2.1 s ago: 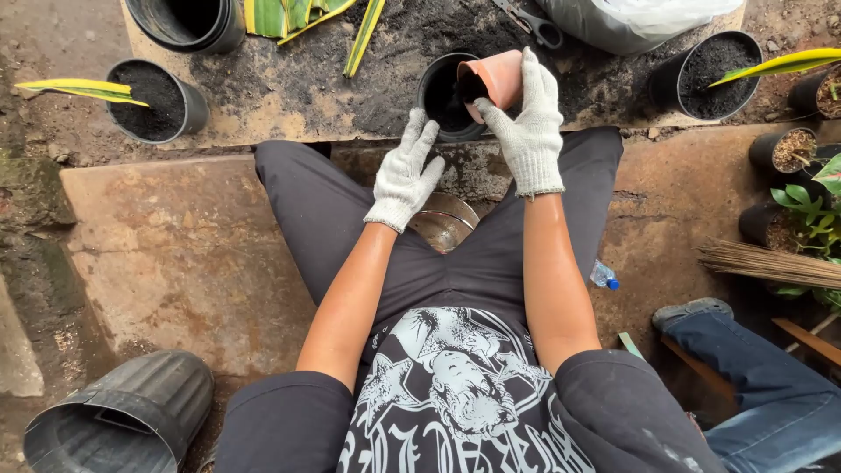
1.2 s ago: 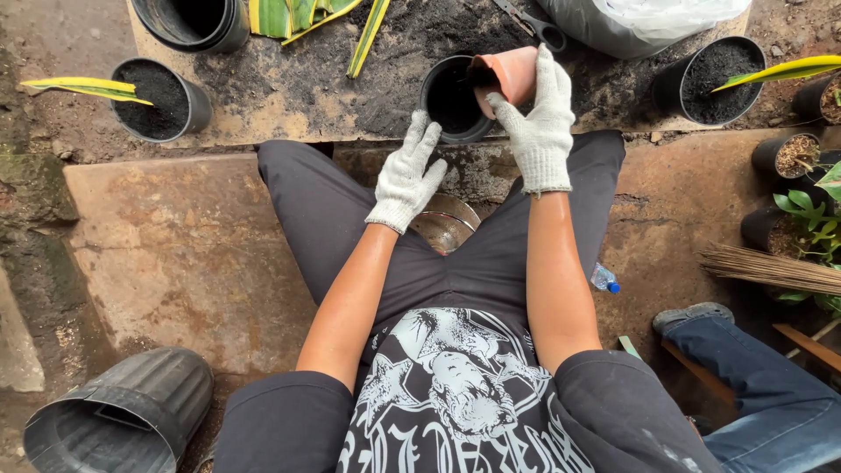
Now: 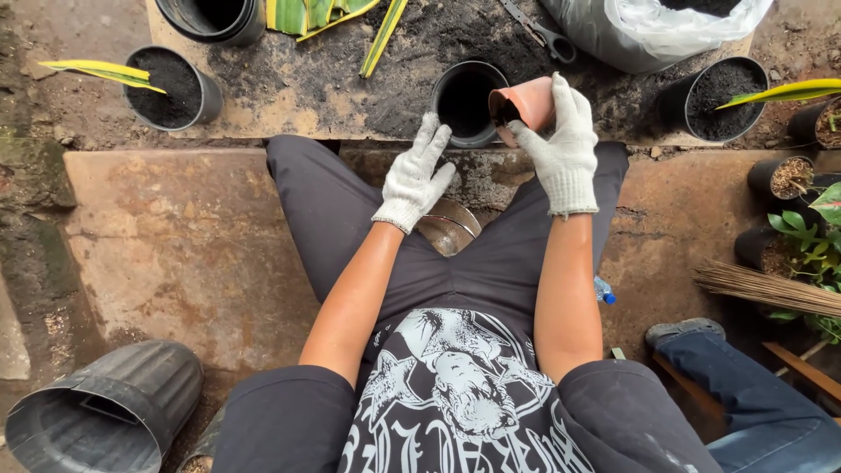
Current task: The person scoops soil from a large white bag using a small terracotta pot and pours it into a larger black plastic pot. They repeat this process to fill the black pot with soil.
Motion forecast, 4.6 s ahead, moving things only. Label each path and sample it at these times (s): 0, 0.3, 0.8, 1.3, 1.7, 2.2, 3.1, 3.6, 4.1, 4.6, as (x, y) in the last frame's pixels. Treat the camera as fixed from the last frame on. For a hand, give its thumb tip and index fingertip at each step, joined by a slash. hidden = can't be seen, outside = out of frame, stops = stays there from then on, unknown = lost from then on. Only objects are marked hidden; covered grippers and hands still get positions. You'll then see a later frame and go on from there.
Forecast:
small terracotta pot: (524, 108) (524, 109) (527, 96) (514, 75) (518, 76) (521, 104) (518, 112) (515, 114) (513, 111) (507, 114)
right hand: (514, 128)/(557, 76) (516, 127)/(559, 78) (520, 114)/(562, 65) (501, 98)/(545, 39) (504, 103)/(545, 46) (507, 123)/(550, 69) (506, 133)/(551, 80) (501, 135)/(547, 86) (498, 134)/(539, 83) (493, 135)/(538, 84)

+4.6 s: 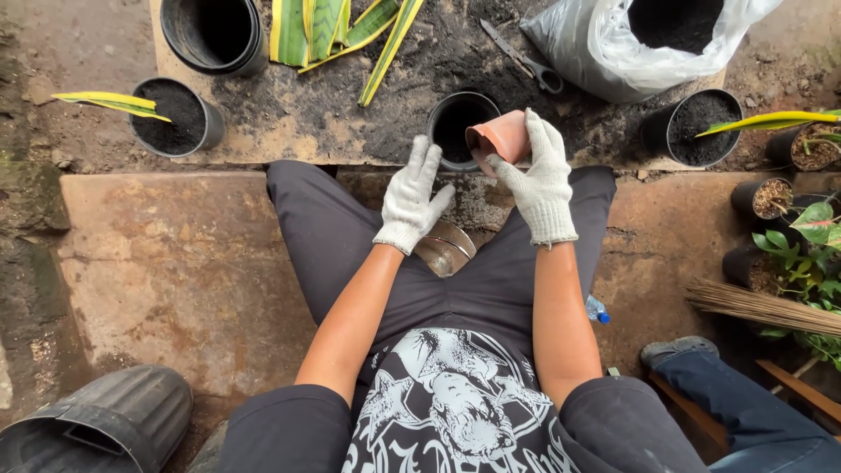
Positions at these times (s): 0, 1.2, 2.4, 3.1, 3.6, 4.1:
small terracotta pot: (501, 139) (512, 137) (527, 125) (504, 107) (517, 129) (448, 193)
left hand: (447, 191)/(437, 150) (457, 161)/(426, 114) (461, 169)/(430, 113) (459, 173)/(426, 117) (457, 175)/(421, 117) (457, 234)/(436, 170)
right hand: (488, 159)/(530, 112) (498, 151)/(543, 108) (509, 137)/(558, 95) (502, 129)/(539, 70) (527, 145)/(546, 100) (442, 199)/(456, 161)

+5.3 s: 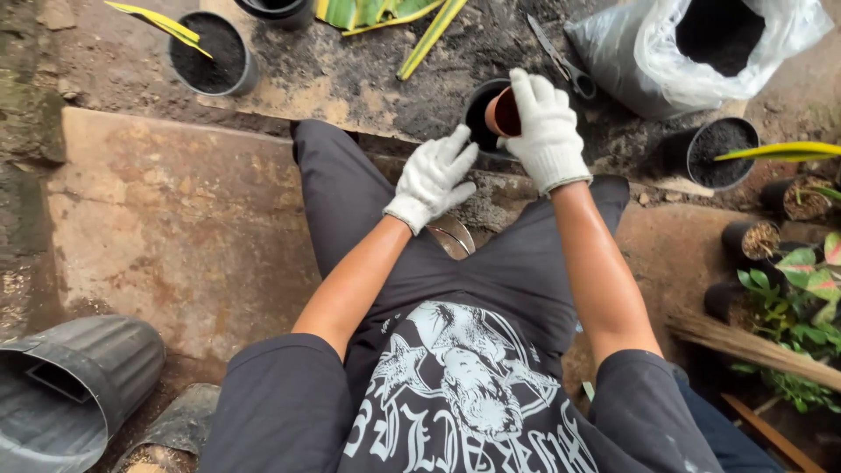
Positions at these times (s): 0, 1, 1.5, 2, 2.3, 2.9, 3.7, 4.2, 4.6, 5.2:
small terracotta pot: (507, 112) (492, 114) (502, 136) (501, 134) (500, 132) (498, 127) (510, 123) (508, 123) (502, 131) (503, 137)
left hand: (465, 186)/(471, 145) (468, 196)/(472, 156) (476, 208)/(480, 169) (472, 200)/(482, 161) stops
right hand: (509, 143)/(515, 71) (499, 139)/(504, 82) (499, 162)/(518, 104) (497, 160)/(518, 105) (495, 159)/(515, 103) (494, 150)/(515, 98) (500, 153)/(529, 95) (498, 153)/(525, 94) (493, 159)/(518, 102) (495, 161)/(519, 106)

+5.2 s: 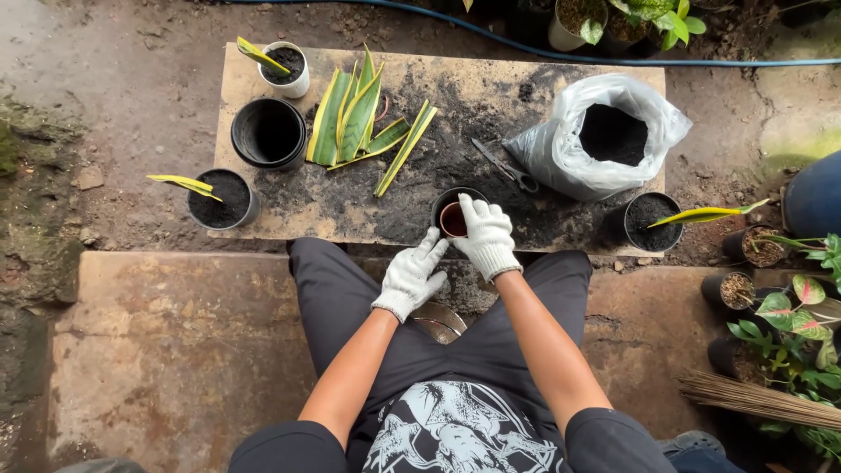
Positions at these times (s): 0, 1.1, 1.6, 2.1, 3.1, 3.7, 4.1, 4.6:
small terracotta pot: (456, 219) (475, 197) (456, 211) (469, 210) (568, 179) (575, 135) (578, 141) (579, 146)
left hand: (441, 275)/(442, 241) (444, 272)/(446, 236) (443, 270)/(445, 236) (449, 257)/(435, 216) (524, 198)/(514, 176) (560, 164)/(546, 146) (555, 166)/(539, 147) (556, 173)/(538, 157)
right hand: (453, 240)/(464, 193) (466, 216)/(494, 171) (455, 236)/(462, 188) (456, 233)/(489, 183) (577, 192)/(590, 162) (572, 148)/(586, 120) (585, 141)/(589, 124) (584, 142)/(589, 128)

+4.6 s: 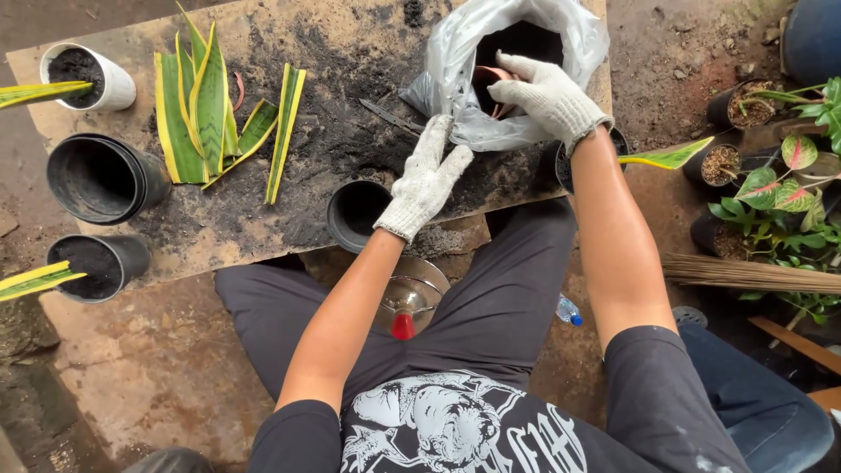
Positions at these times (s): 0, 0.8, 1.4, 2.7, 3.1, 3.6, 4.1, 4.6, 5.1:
small terracotta pot: (495, 91) (536, 60) (399, 210) (388, 210) (397, 207) (399, 221) (385, 229) (401, 218) (410, 211)
left hand: (465, 154)/(446, 119) (423, 196)/(410, 154) (353, 253)/(319, 218) (363, 249)/(331, 212) (363, 249)/(330, 212) (360, 249)/(328, 212) stops
right hand: (498, 92)/(507, 54) (567, 64)/(548, 24) (409, 227)/(428, 166) (391, 226)/(408, 179) (400, 223)/(417, 177) (403, 237)/(421, 188) (387, 248)/(403, 197) (404, 235)/(424, 185) (407, 227)/(432, 180)

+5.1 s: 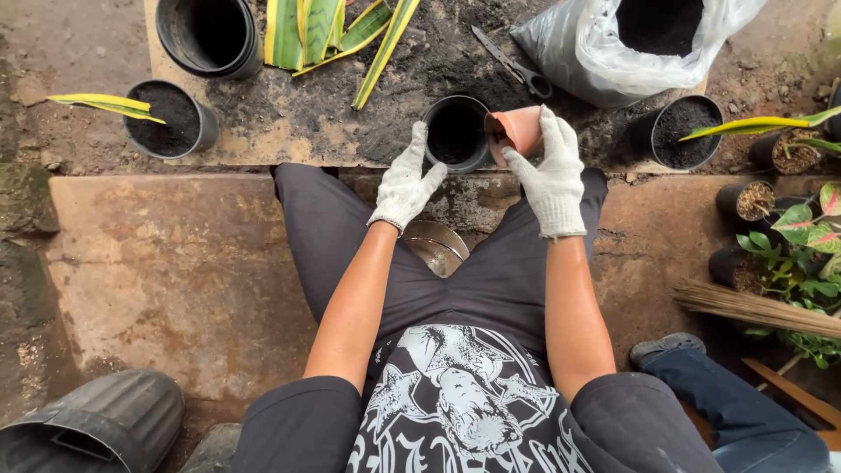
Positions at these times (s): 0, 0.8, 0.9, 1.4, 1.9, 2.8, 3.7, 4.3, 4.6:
small terracotta pot: (515, 133) (513, 133) (511, 135) (513, 133) (509, 139) (508, 143) (514, 149) (532, 145) (542, 153)
left hand: (442, 162)/(420, 125) (444, 163)/(420, 126) (444, 163)/(420, 126) (445, 162)/(421, 123) (443, 163)/(420, 125) (444, 161)/(422, 123) (465, 186)/(435, 142) (476, 196)/(450, 143) (486, 194)/(457, 137)
right hand: (507, 149)/(548, 104) (501, 155)/(541, 106) (499, 160)/(536, 109) (503, 158)/(540, 109) (507, 151)/(551, 112) (501, 153)/(544, 118) (510, 160)/(553, 126) (541, 168)/(575, 131) (565, 178)/(568, 140)

